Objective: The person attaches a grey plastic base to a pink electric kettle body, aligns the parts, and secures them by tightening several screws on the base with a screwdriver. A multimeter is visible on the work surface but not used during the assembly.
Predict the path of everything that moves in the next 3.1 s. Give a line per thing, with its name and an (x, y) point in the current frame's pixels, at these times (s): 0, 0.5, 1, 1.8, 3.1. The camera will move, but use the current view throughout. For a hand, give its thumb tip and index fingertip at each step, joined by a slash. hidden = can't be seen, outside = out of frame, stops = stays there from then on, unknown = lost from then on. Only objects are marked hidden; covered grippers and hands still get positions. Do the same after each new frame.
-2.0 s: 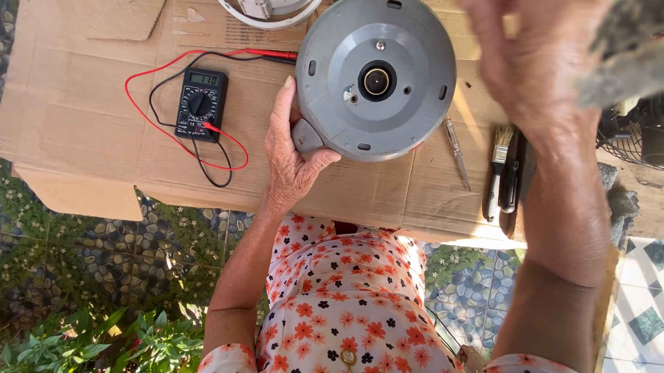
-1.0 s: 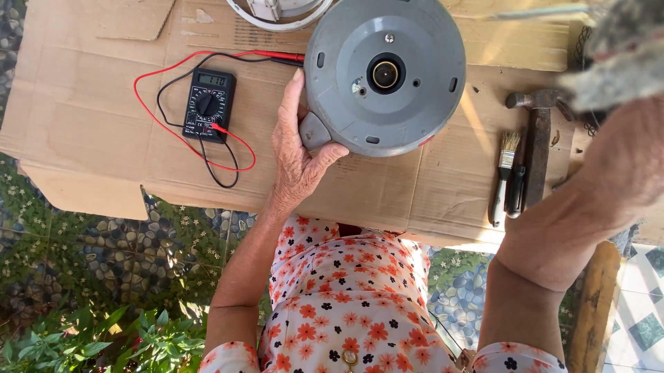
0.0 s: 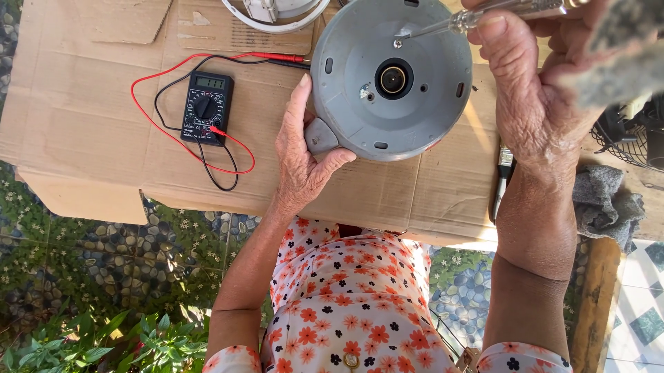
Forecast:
clear-handled screwdriver: (472, 20) (464, 14) (469, 14) (490, 9) (455, 20)
right hand: (488, 13)/outside (484, 7)/outside (497, 2)/(531, 0) outside/(518, 10) (473, 18)/outside

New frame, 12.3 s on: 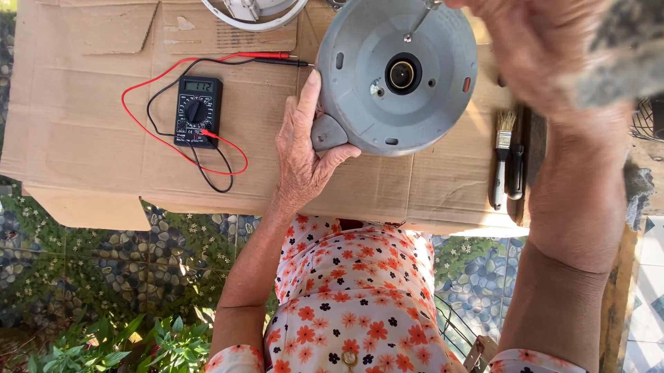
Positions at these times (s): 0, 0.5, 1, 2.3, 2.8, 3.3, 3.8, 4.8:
pink electric kettle with grey base: (397, 75) (374, 57) (384, 66) (388, 67) (380, 61) (373, 57) (372, 57) (356, 59)
clear-handled screwdriver: hidden hidden hidden (463, 9) (466, 67) (467, 100) (468, 122) hidden
small silver screw: hidden (377, 19) hidden (394, 29) (385, 23) (375, 18) (377, 15) hidden
left hand: (357, 150)/(310, 80) (337, 134)/(285, 73) (344, 142)/(294, 76) (347, 142)/(298, 75) (341, 135)/(290, 73) (336, 131)/(283, 73) (332, 129)/(281, 68) (340, 122)/(309, 101)

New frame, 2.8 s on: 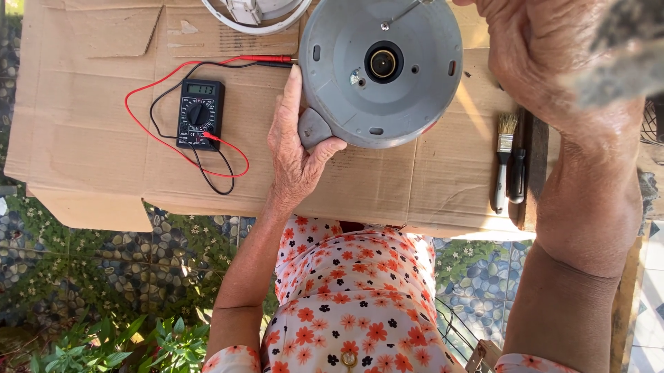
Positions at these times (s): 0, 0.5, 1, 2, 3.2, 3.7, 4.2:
pink electric kettle with grey base: (381, 64) (374, 60) (373, 60) (356, 62) (380, 71) (379, 75) (378, 92)
clear-handled screwdriver: (466, 66) (468, 101) (469, 124) hidden (455, 139) stops
small silver screw: (385, 26) (376, 21) (378, 19) hidden hidden (396, 39) (398, 57)
left hand: (342, 138)/(291, 76) (337, 134)/(284, 76) (333, 132)/(282, 71) (341, 124)/(310, 104) (356, 128)/(309, 61) (354, 138)/(309, 69) (350, 160)/(307, 94)

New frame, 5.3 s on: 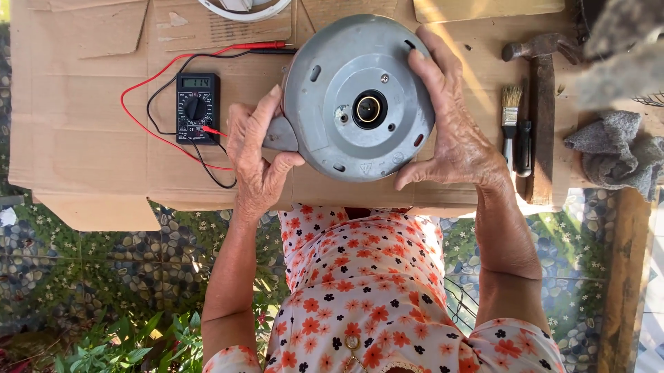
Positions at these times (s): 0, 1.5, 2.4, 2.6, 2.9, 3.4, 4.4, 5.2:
pink electric kettle with grey base: (359, 99) (361, 64) (354, 67) (352, 75) (369, 89) stops
small silver screw: (385, 78) (403, 37) (383, 27) (376, 41) (392, 67) hidden hidden hidden
left hand: (297, 159)/(273, 93) (307, 72)/outside (284, 126)/(243, 54) (288, 136)/(252, 69) (312, 154)/(277, 90) (325, 168)/(290, 109) (334, 168)/(296, 110) (333, 166)/(295, 112)
right hand: (399, 191)/(412, 54) (449, 125)/(446, 36) (474, 51)/(470, 55) (488, 46)/(487, 45) (499, 29)/(505, 26) (364, 114)/(355, 116) (373, 105)/(363, 111) (373, 92)/(362, 111)

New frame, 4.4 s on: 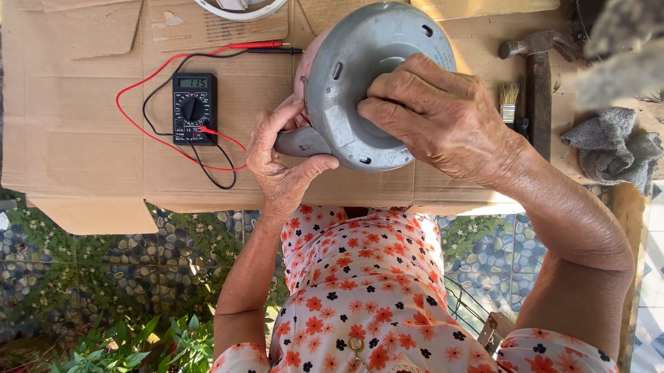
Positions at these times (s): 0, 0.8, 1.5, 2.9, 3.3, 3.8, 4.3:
clear-handled screwdriver: hidden hidden hidden (517, 87) (492, 118) (467, 144) (463, 137)
small silver screw: hidden hidden hidden (389, 74) (396, 81) (408, 83) (408, 81)
small dark screw: hidden hidden (358, 104) (351, 120) (358, 125) (369, 126) (369, 124)
left hand: (337, 163)/(297, 105) (336, 162)/(296, 107) (330, 159)/(292, 102) (323, 172)/(290, 113) (330, 175)/(293, 115) (340, 174)/(303, 116) (341, 172)/(304, 116)
right hand: (378, 98)/(367, 105) (378, 85)/(365, 105) (381, 112)/(366, 109) (522, 90)/(522, 95) (503, 142)/(511, 117) (489, 152)/(503, 136) (487, 142)/(498, 126)

